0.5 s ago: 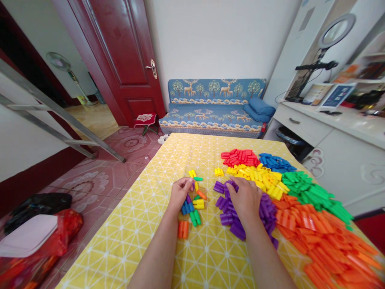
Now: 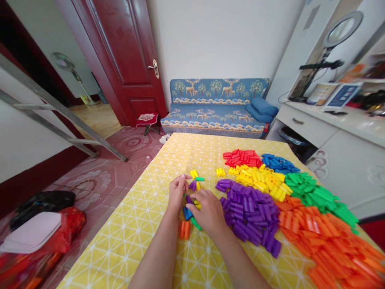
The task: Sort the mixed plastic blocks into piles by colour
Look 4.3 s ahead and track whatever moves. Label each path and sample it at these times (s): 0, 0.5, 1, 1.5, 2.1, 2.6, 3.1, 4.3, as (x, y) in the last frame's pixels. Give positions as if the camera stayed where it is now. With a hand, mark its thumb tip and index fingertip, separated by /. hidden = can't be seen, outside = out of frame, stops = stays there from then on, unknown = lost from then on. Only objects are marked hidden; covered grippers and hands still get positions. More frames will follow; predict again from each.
purple plastic block: (189, 200) (196, 192) (208, 186) (218, 184) (230, 189) hidden hidden hidden
blue plastic block: (187, 214) (192, 199) (200, 189) (198, 188) (194, 184) (199, 189) (205, 186) hidden
left hand: (186, 175)/(192, 179) (185, 174)/(191, 178) (202, 185)/(203, 183) (197, 182)/(200, 182) (194, 178)/(195, 177) (199, 187)/(196, 183) (195, 182)/(197, 185) (195, 180)/(197, 181)
right hand: (190, 205)/(189, 200) (196, 198)/(197, 189) (205, 189)/(207, 182) (214, 185)/(217, 181) (230, 191)/(226, 184) (201, 197)/(197, 179) (202, 193)/(202, 180) (280, 151)/(277, 151)

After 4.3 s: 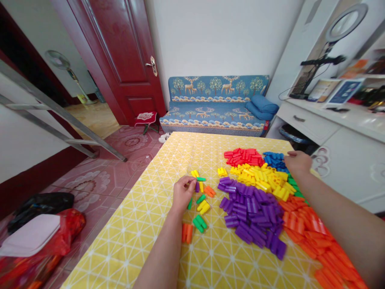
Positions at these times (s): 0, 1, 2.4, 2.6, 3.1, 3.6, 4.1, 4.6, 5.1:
green double-tube block: (200, 223) (200, 223) hidden hidden (195, 205) (208, 200) (213, 198) (210, 199) (210, 201)
green single-tube block: (201, 199) (201, 199) (201, 199) (191, 207) (188, 207) (205, 200) (205, 196) (201, 197) (202, 200)
yellow single-tube block: (202, 187) (197, 194) (199, 186) stops
left hand: (196, 181)/(198, 181) (182, 178)/(183, 175) (185, 180)/(187, 178) (185, 180)/(187, 178) (186, 178)/(189, 177) (196, 182)/(199, 181) (207, 195)/(207, 188) (201, 190)/(204, 183) (201, 188)/(203, 183)
right hand: (283, 150)/(280, 150) (199, 199)/(195, 192) (187, 212)/(183, 203) (188, 210)/(185, 204) (191, 203)/(189, 200) (202, 194)/(202, 191) (208, 191)/(206, 190) (204, 194)/(204, 183) (201, 196)/(202, 197)

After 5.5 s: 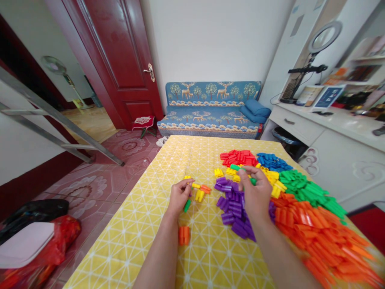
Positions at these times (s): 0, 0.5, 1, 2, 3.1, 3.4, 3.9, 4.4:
green double-tube block: (252, 181) hidden hidden (199, 223) (216, 211) (221, 208) stops
right hand: (240, 172)/(242, 171) (314, 181)/(317, 181) unknown

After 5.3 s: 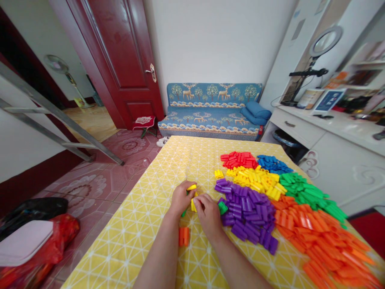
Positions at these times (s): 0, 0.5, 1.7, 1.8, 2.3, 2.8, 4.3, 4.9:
yellow double-tube block: (194, 205) (194, 203) (195, 201) (195, 201) (195, 200) (266, 171) hidden hidden
orange plastic block: (205, 191) (205, 191) (205, 191) (205, 191) (205, 191) (205, 191) (199, 204) (196, 207)
right hand: (197, 199)/(193, 201) (193, 205)/(192, 204) (197, 203)/(194, 199) (197, 203)/(194, 199) (200, 201)/(198, 197) (265, 172)/(266, 167) (197, 205)/(199, 191) (198, 201)/(199, 190)

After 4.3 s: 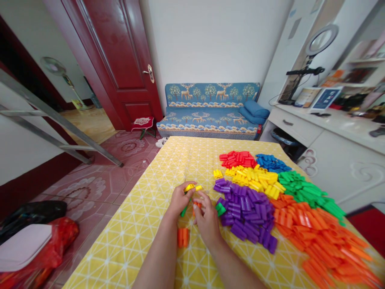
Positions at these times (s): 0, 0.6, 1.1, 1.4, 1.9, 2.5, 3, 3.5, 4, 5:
yellow double-tube block: (189, 187) (192, 191) (192, 191) (192, 190) (192, 190) (195, 191) (196, 193) (197, 193) (219, 179) hidden
yellow single-tube block: (199, 188) (200, 195) (202, 194) (200, 196) (199, 197) (200, 196) (194, 207) (195, 208) (219, 194) hidden
left hand: (194, 189)/(197, 183) (197, 192)/(200, 187) (198, 193)/(200, 187) (198, 190)/(200, 186) (198, 189)/(201, 188) (197, 193)/(202, 190) (195, 196)/(203, 188) (194, 195)/(203, 188) (197, 191)/(201, 188) (197, 188)/(200, 186)
right hand: (196, 206)/(198, 191) (197, 201)/(197, 190) (199, 200)/(204, 187) (199, 198)/(200, 194) (198, 200)/(199, 196) (198, 200)/(199, 193) (199, 199)/(198, 190) (198, 195)/(199, 194) (222, 183)/(224, 181) (245, 175)/(246, 172)

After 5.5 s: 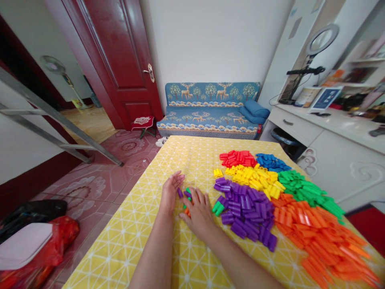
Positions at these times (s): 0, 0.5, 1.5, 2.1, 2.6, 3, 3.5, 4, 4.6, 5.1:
green single-tube block: (188, 191) (194, 191) hidden (198, 196) (198, 196) (198, 196) (198, 196) hidden hidden (198, 199)
green single-tube block: (185, 206) hidden hidden hidden hidden hidden hidden hidden hidden (191, 198)
orange plastic block: (197, 200) (197, 195) (191, 185) (192, 184) (193, 185) (193, 185) (193, 190) (195, 191) (196, 196) (230, 202)
orange plastic block: (187, 213) (191, 205) (197, 190) (221, 194) (342, 227) (332, 222) hidden hidden hidden hidden
small purple block: (180, 193) (196, 185) hidden hidden hidden hidden hidden hidden hidden hidden
left hand: (173, 175)/(181, 172) (190, 196)/(197, 180) (191, 189)/(196, 183) (195, 187)/(195, 183) (196, 187)/(195, 185) (196, 188)/(195, 186) (197, 192)/(200, 189) (196, 196)/(201, 190) (198, 196)/(201, 194) (202, 206)/(201, 196)
right hand: (183, 215)/(182, 200) (194, 197)/(196, 182) (196, 192)/(195, 187) (221, 195)/(222, 190) (328, 211)/(330, 212) (321, 210)/(320, 205) (200, 211)/(196, 189) (198, 204)/(192, 198) (197, 199)/(198, 199) (231, 207)/(231, 200)

